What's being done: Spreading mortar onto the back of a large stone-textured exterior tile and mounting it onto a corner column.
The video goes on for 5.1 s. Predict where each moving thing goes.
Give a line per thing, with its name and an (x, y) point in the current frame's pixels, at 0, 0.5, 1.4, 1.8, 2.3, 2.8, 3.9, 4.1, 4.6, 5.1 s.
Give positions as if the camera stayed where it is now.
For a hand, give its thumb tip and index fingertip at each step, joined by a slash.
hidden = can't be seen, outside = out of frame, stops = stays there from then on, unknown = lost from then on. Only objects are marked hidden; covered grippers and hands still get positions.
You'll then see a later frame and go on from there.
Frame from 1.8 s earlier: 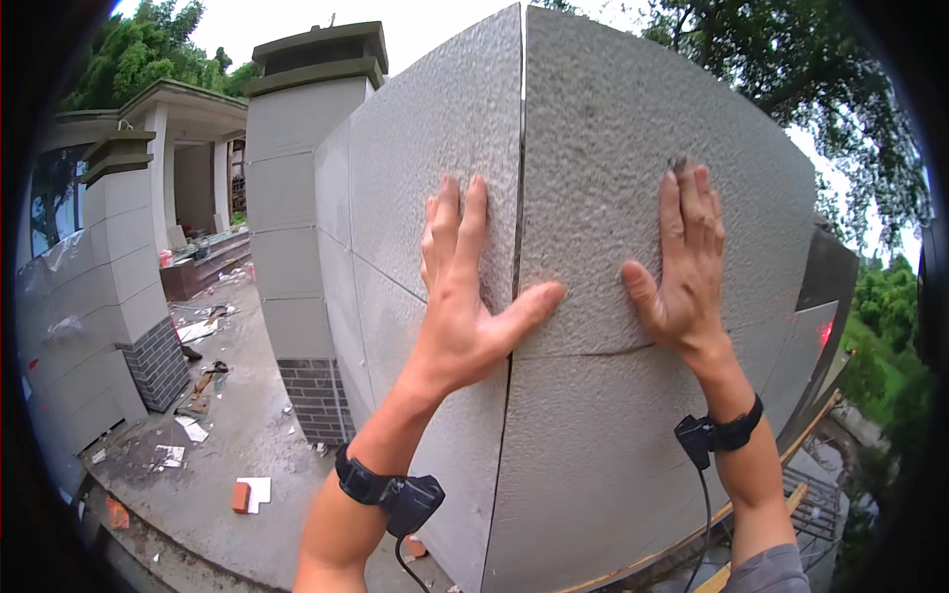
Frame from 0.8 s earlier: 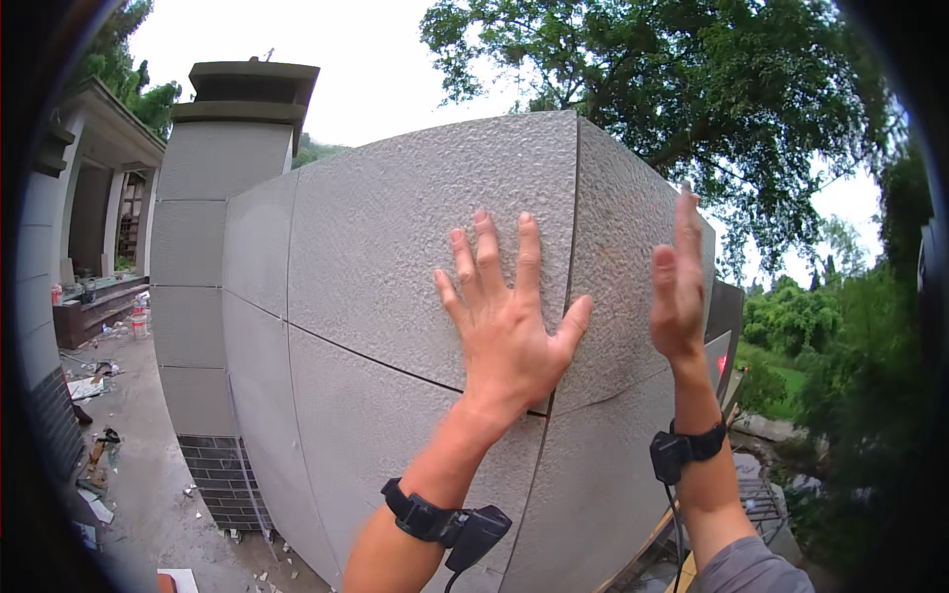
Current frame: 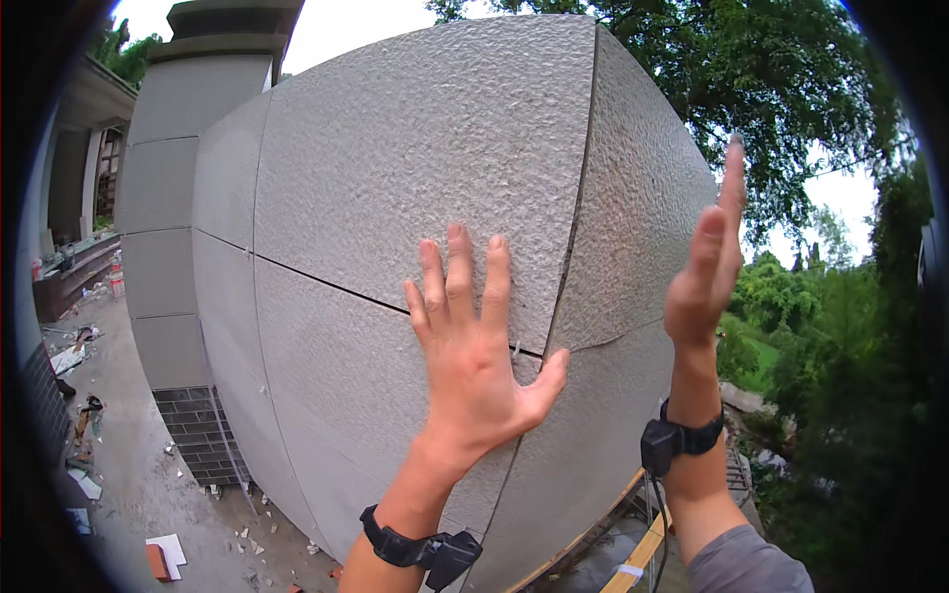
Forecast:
left hand: (548, 355)/(497, 239) (543, 356)/(494, 239) (547, 356)/(481, 237) (530, 355)/(463, 238) (514, 352)/(427, 230) (525, 352)/(455, 244) unknown
right hand: (689, 214)/(714, 142) (633, 230)/(664, 164) (589, 388)/(593, 388) (718, 409)/(714, 400) (741, 586)/(744, 585) (706, 361)/(723, 375) (654, 259)/(682, 280) (660, 272)/(686, 301) (563, 391)/(585, 417) (570, 388)/(585, 413)

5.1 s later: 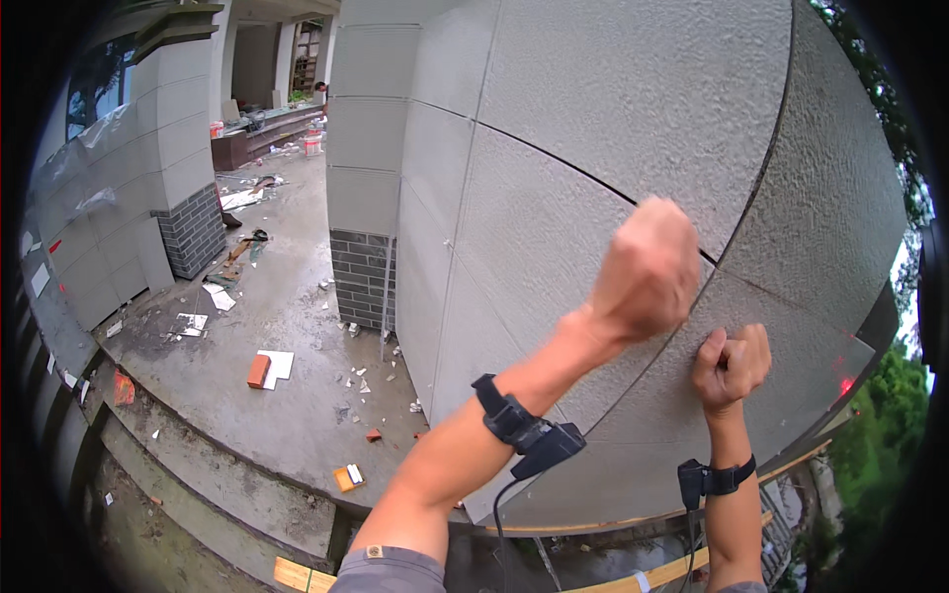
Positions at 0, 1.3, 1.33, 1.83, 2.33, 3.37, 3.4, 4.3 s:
small white tile spacer: hidden hidden hidden hidden (578, 470) hidden hidden (732, 415)
left hand: (683, 225)/(669, 238) (559, 420)/(555, 424) (559, 420)/(555, 424) (522, 416)/(515, 428) (568, 468)/(568, 480) (638, 477)/(629, 480) (644, 478)/(632, 472) (740, 125)/(700, 103)
right hand: (722, 322)/(724, 354) (719, 320)/(724, 352) (719, 320)/(725, 353) (715, 323)/(721, 356) (626, 449)/(627, 456) (628, 510)/(632, 508) (636, 506)/(639, 505) (736, 421)/(737, 426)

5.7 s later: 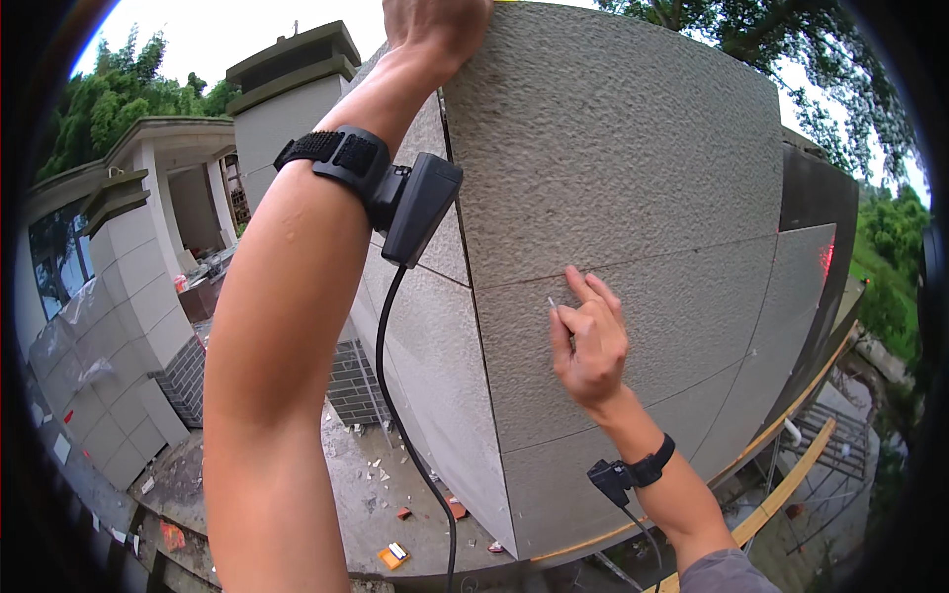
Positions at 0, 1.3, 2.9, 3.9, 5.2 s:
large grey stone-textured tile: (630, 133) (657, 139) (671, 139) (669, 138) (753, 161)
small white tile spacer: (552, 302) (532, 280) hidden (728, 248) (728, 248)
small white tile spacer: hidden hidden hidden (766, 232) (800, 274)
left hand: outside (487, 6)/outside (704, 39)/(691, 21) (751, 54)/(723, 44) (793, 282)/(795, 275)
right hand: (556, 310)/(564, 314) (521, 293)/(532, 299) (774, 287)/(770, 293) (768, 234)/(768, 232) (808, 267)/(801, 276)

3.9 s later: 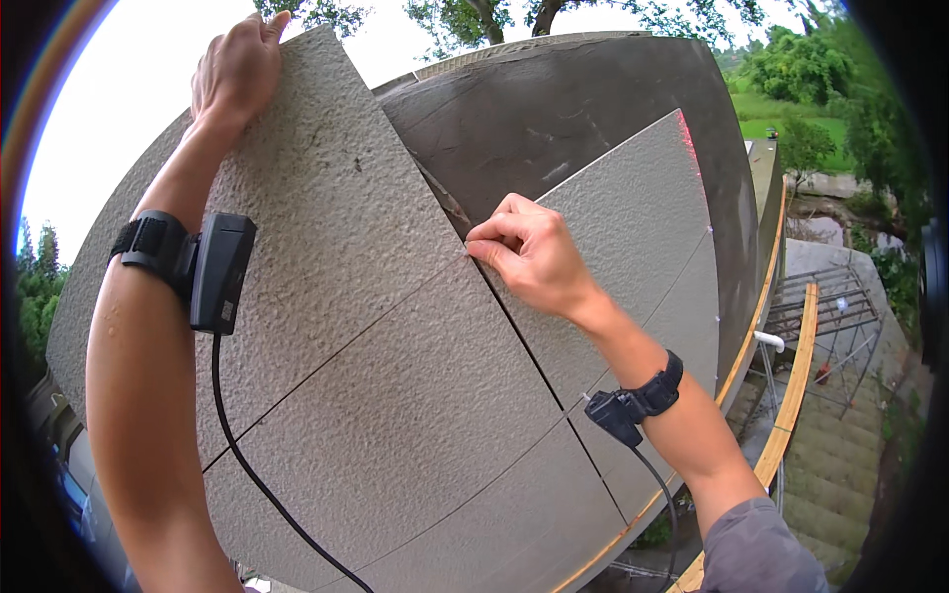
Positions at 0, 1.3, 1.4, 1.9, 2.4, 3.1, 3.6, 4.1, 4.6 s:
large grey stone-textured tile: (259, 237) (237, 244) (237, 244) (237, 244) (237, 244) (221, 256) (236, 246) stops
small white tile spacer: (469, 251) (527, 322) (527, 328) (540, 355) (550, 356) (478, 254) (466, 250) stops
left hand: (289, 18)/(262, 46) (515, 345)/(508, 334) (516, 345)/(511, 336) (512, 364)/(517, 359) (496, 371)/(492, 374) (311, 59)/(290, 45) (339, 25)/(325, 37) (336, 19)/(320, 35) (317, 15)/(321, 10)
right hand: (476, 250)/(476, 245) (538, 297)/(537, 317) (541, 307)/(540, 327) (548, 329)/(553, 351) (555, 330)/(559, 355) (492, 247)/(491, 254) (476, 249)/(473, 245) stops

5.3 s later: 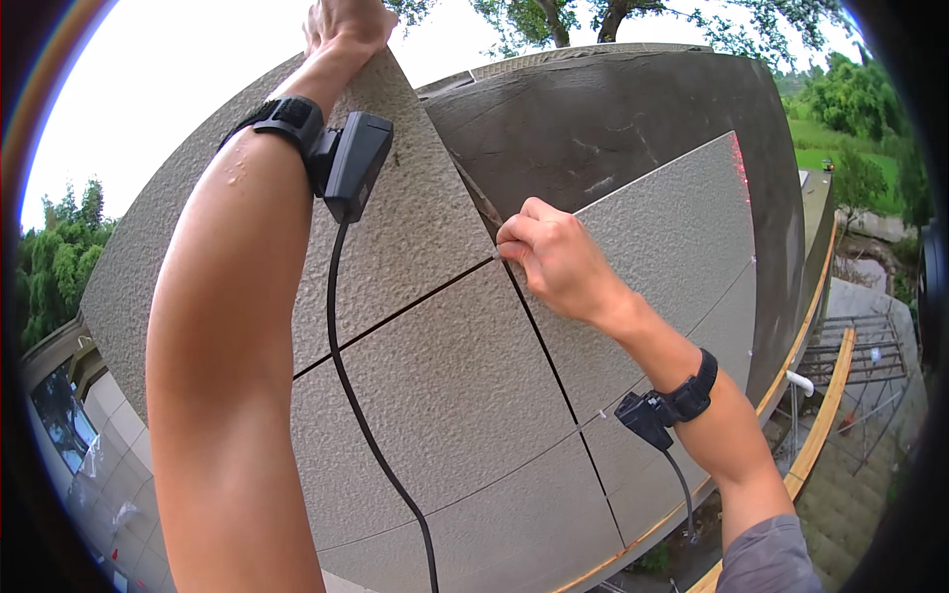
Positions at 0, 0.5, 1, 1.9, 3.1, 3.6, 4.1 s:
large grey stone-textured tile: (274, 230) (275, 231) (279, 231) (284, 231) (300, 219) (205, 266) (205, 266)
left hand: (365, 6)/outside (364, 9)/outside (364, 9)/(362, 0) (364, 8)/(360, 5) outside (177, 444)/(167, 447) (172, 441)/(179, 446)
right hand: (511, 244)/(508, 243) (513, 244)/(514, 252) (516, 245)/(515, 250) (512, 242)/(506, 246) (528, 251)/(532, 244) (405, 248)/(396, 230) (275, 270)/(263, 228)

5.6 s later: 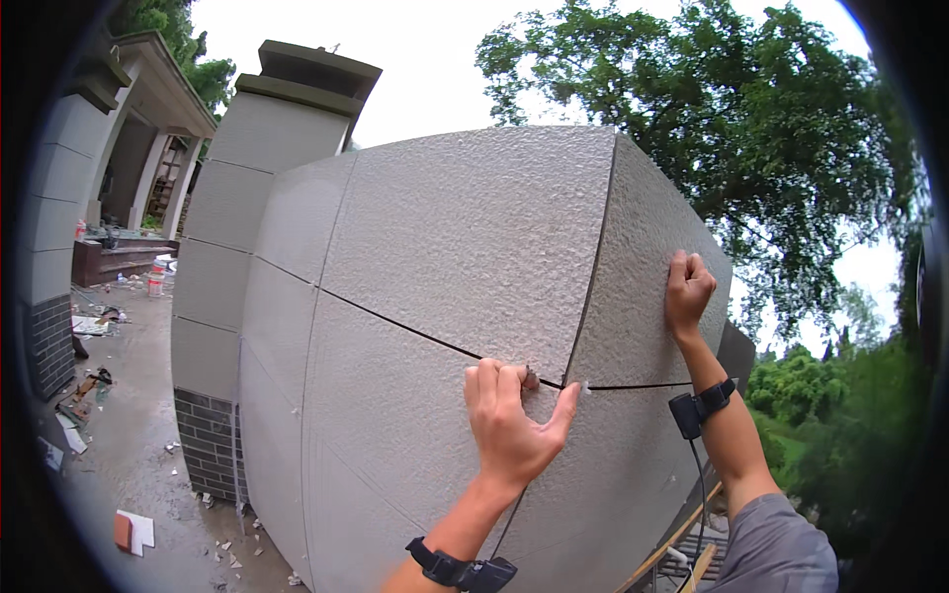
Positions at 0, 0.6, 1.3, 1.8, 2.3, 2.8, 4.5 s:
left hand: (572, 391)/(535, 394) (574, 412)/(531, 397) (510, 502)/(454, 466) (485, 513)/(443, 488) (438, 506)/(406, 487) (483, 459)/(412, 449) (401, 495)/(355, 507)
right hand: (682, 253)/(686, 283) (695, 245)/(697, 274) (703, 243)/(700, 270) (699, 243)/(697, 271) (671, 252)/(668, 270) (696, 417)/(701, 415) unknown

